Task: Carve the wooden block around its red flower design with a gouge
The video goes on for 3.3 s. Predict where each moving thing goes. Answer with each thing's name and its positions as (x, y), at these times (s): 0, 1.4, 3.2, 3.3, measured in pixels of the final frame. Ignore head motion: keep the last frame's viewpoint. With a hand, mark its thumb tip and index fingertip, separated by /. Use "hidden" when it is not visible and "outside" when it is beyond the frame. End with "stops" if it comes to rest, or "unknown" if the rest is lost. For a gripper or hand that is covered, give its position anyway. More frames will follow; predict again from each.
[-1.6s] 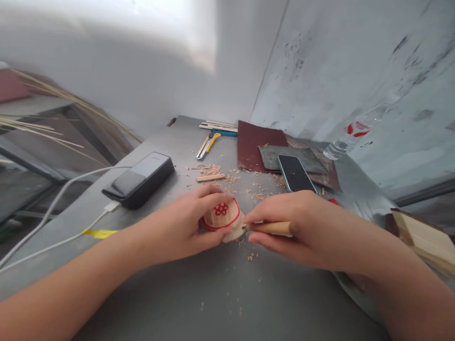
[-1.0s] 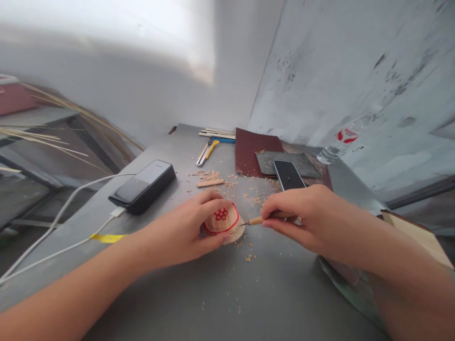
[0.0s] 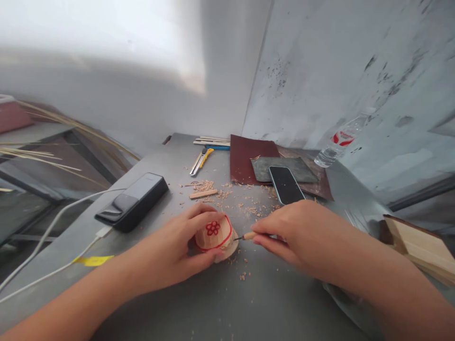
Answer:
wooden block with red flower design: (213, 233) (208, 226) (203, 237) (202, 238)
wooden-handled carving gouge: (257, 234) (249, 233) hidden (233, 237)
left hand: (217, 250)/(228, 221) (213, 242)/(223, 214) (216, 267)/(220, 216) (218, 265)/(221, 218)
right hand: (257, 237)/(276, 251) (245, 236)/(240, 243) unknown

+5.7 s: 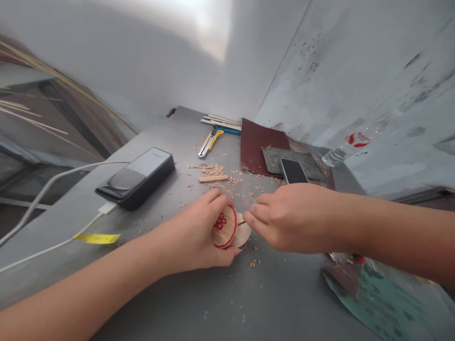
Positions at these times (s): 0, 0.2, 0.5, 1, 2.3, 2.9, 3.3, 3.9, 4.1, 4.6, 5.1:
wooden block with red flower design: (223, 226) (224, 226) (225, 227) (224, 226) (224, 222) (224, 206) (218, 201) (222, 212) (224, 214) (225, 214) (216, 226)
wooden-handled carving gouge: (244, 223) (241, 224) hidden hidden (270, 232) (277, 213) (304, 198) (286, 148) (276, 179) (272, 180) (251, 183)
left hand: (236, 249)/(236, 216) (236, 249)/(236, 217) (236, 249)/(235, 218) (235, 249)/(239, 216) (231, 239)/(250, 203) (234, 222)/(227, 202) (235, 204)/(228, 201) (229, 190)/(226, 202) (229, 189)/(225, 206) (234, 190)/(225, 207) (247, 202)/(233, 208)

